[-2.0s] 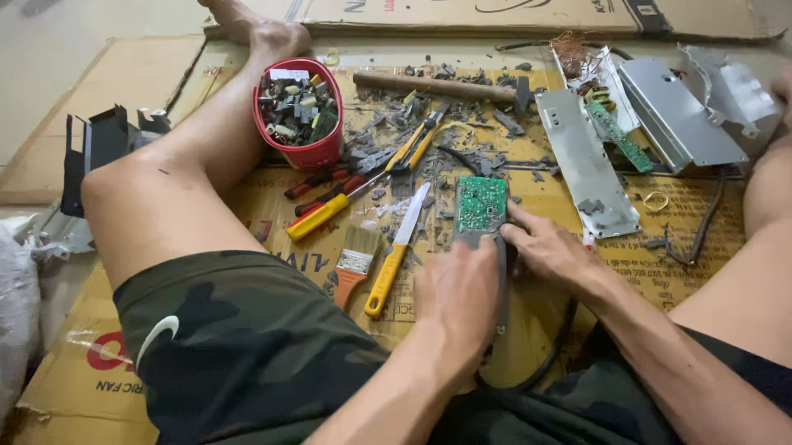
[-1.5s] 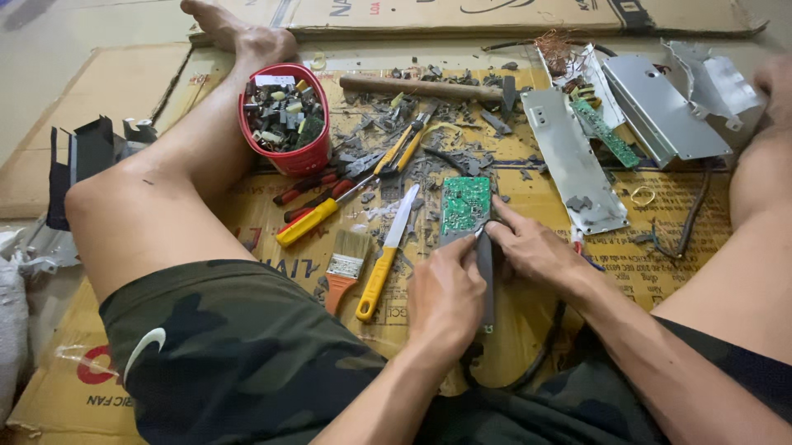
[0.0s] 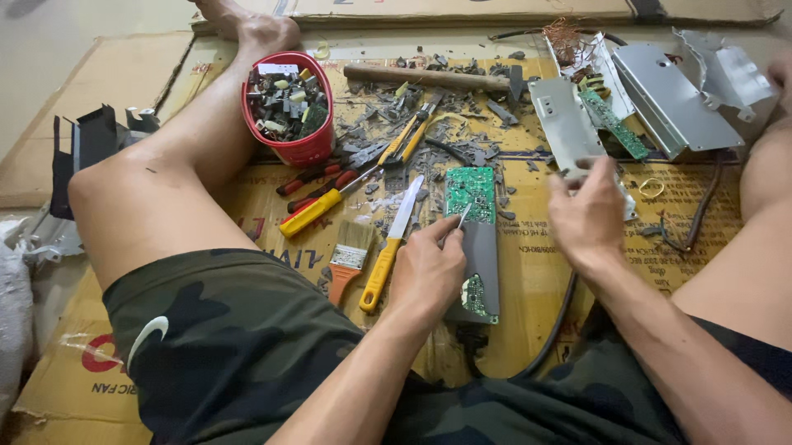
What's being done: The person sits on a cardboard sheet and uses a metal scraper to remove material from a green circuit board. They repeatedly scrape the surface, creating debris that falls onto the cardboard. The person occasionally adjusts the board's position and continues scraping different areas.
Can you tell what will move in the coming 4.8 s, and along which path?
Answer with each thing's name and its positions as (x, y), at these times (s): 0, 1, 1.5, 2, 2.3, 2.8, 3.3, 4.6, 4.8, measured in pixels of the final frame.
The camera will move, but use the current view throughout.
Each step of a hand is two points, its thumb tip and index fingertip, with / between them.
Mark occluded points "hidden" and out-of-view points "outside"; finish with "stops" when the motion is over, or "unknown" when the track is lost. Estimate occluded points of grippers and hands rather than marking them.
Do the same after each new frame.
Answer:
thin metal scraper: (464, 216) (464, 216) hidden hidden hidden (480, 212) (470, 221) (444, 188) (446, 189)
left hand: (459, 235)/(466, 222) (456, 234)/(463, 220) (452, 206)/(458, 216) (463, 205)/(463, 219) (465, 206)/(464, 223) (458, 223)/(472, 233) (462, 254)/(467, 238) (441, 220)/(449, 206) (442, 214)/(449, 208)
right hand: (558, 172)/(577, 167) (510, 214)/(511, 209) (478, 218)/(500, 198) (481, 217)/(502, 200) (478, 216)/(501, 202) (481, 219)/(501, 201) (506, 205)/(501, 202) (450, 239)/(500, 181) (447, 235)/(502, 181)

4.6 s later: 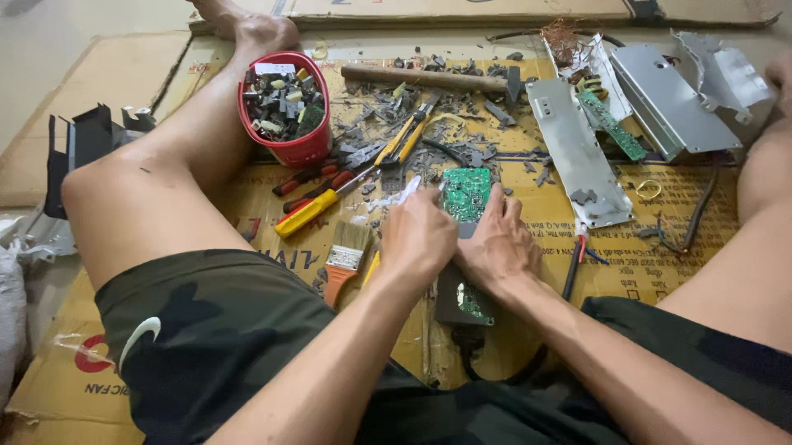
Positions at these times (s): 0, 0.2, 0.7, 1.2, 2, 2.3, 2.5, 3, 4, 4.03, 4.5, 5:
thin metal scraper: (441, 189) (442, 190) (438, 191) (434, 205) (434, 165) (439, 159) (421, 166) (450, 242) (434, 235) (433, 235) (425, 231) (439, 238)
left hand: (438, 221)/(446, 208) (438, 215)/(446, 209) (434, 211)/(444, 203) (432, 216)/(438, 211) (443, 186)/(429, 189) (445, 182)/(432, 195) (433, 194)/(416, 188) (425, 250)/(437, 263) (423, 259)/(438, 229) (420, 256)/(435, 234) (420, 247)/(429, 236) (438, 256)/(445, 245)
right hand: (447, 241)/(497, 182) (444, 237)/(500, 182) (436, 225)/(498, 184) (434, 222)/(499, 183) (436, 222)/(500, 184) (440, 225)/(500, 184) (453, 208)/(501, 184) (456, 234)/(499, 201) (449, 240)/(502, 188) (451, 242)/(500, 187) (451, 226)/(451, 221) (514, 175)/(521, 179)

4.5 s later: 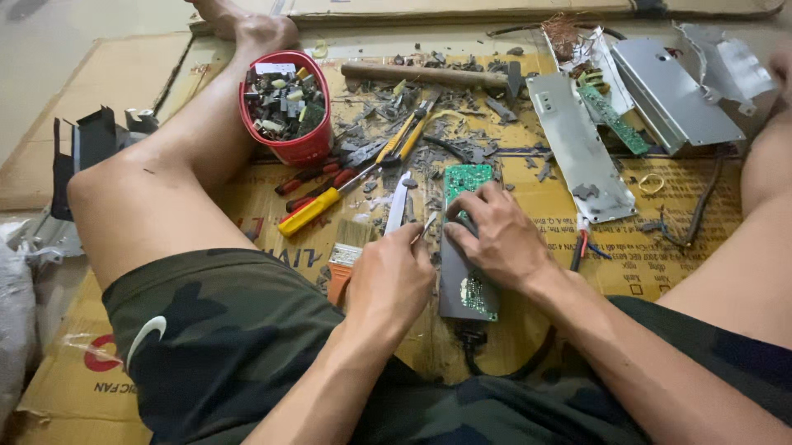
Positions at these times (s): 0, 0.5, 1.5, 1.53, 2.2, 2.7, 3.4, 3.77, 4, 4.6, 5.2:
thin metal scraper: (426, 227) (439, 234) (464, 227) (462, 229) (428, 209) (442, 215) (445, 217) (446, 220) (446, 219) (473, 230) (473, 225)
left hand: (421, 243)/(429, 232) (438, 251)/(445, 241) (444, 265)/(457, 244) (443, 267)/(457, 247) (426, 231)/(428, 214) (438, 236)/(442, 226) (440, 236)/(445, 229) (446, 239)/(449, 235) (444, 239)/(446, 235) (457, 244)/(463, 255) (461, 249)/(472, 244)
right hand: (451, 222)/(452, 217) (514, 170)/(521, 174) (465, 243)/(475, 229) (465, 244)/(474, 226) (463, 219)/(466, 212) (459, 215)/(473, 217) (460, 220)/(474, 223) (458, 216)/(473, 220) (461, 208)/(472, 214) (461, 244)/(496, 214) (459, 254)/(488, 222)

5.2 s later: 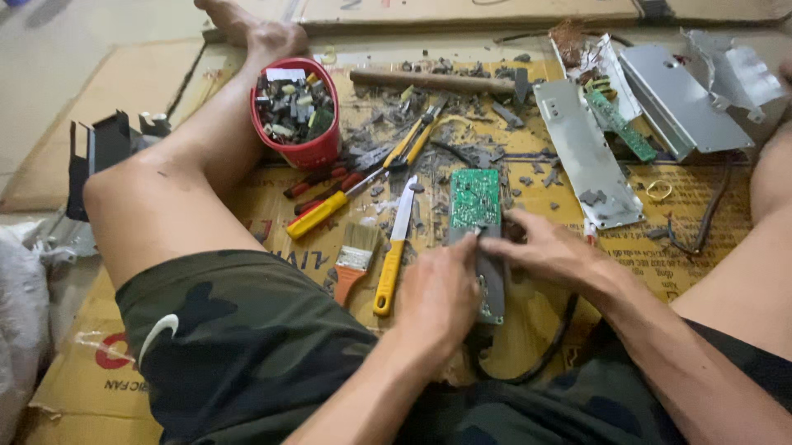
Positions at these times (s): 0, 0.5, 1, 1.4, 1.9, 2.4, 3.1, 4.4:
thin metal scraper: (478, 234) (472, 241) (460, 246) (462, 246) (463, 238) (457, 241) (473, 240) (458, 237)
left hand: (466, 258)/(477, 253) (461, 249)/(470, 245) (446, 262)/(462, 264) (448, 260)/(453, 273) (448, 267)/(465, 245) (454, 254)/(461, 241) (456, 261)/(458, 265) (443, 251)/(455, 244)
right hand: (464, 262)/(493, 230) (484, 217)/(480, 219) (464, 258)/(503, 218) (464, 257)/(497, 216) (456, 260)/(496, 218) (467, 233)/(463, 224) (475, 238)/(500, 209) (523, 189)/(527, 182)

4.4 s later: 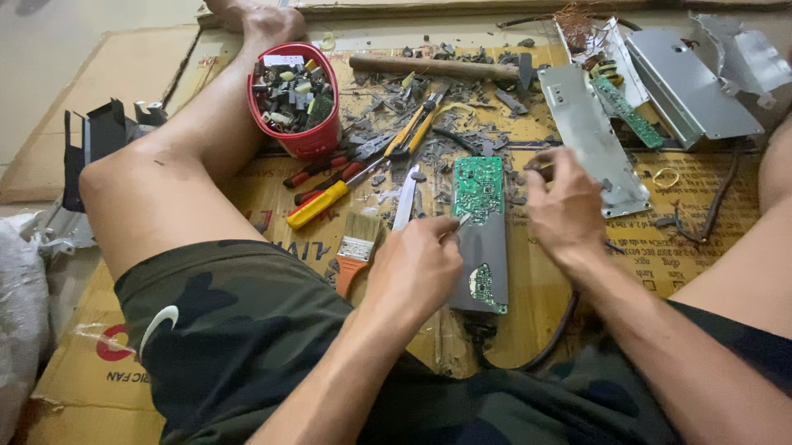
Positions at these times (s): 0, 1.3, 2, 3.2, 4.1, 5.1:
thin metal scraper: (463, 220) (450, 225) (455, 223) (420, 212) (453, 227) (458, 219)
left hand: (447, 234)/(459, 228) (434, 258)/(452, 233) (459, 244)/(465, 230) (413, 226)/(418, 222) (442, 250)/(454, 253) (448, 238)/(457, 223)
right hand: (529, 172)/(533, 164) (464, 246)/(500, 175) (470, 240)/(503, 174) (447, 221)/(469, 209) (456, 252)/(496, 178) (467, 229)/(481, 194)

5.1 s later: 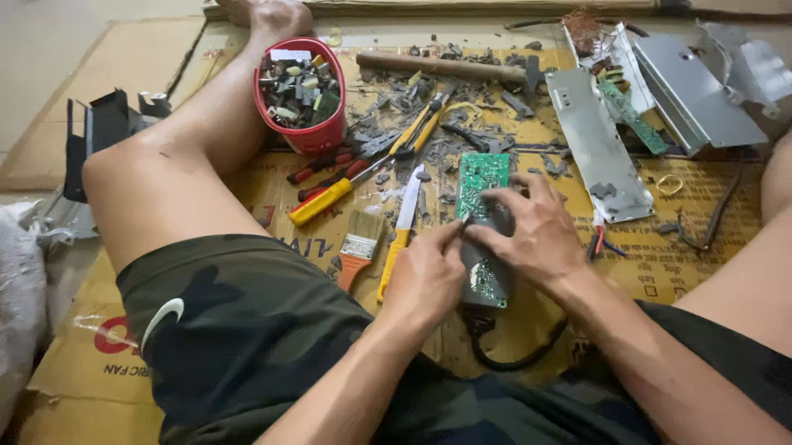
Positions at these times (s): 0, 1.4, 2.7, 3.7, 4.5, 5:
thin metal scraper: (465, 221) (475, 228) (482, 232) (483, 221) (493, 218) (497, 220)
left hand: (455, 240)/(464, 225) (462, 258)/(476, 254) (466, 255)/(472, 248) (464, 253)/(485, 234) (480, 225)/(476, 235) (492, 245)/(492, 246)
right hand: (472, 232)/(487, 197) (491, 223)/(517, 184) (478, 235)/(510, 207) (485, 230)/(500, 180) (485, 236)/(501, 214) (493, 241)/(498, 215)

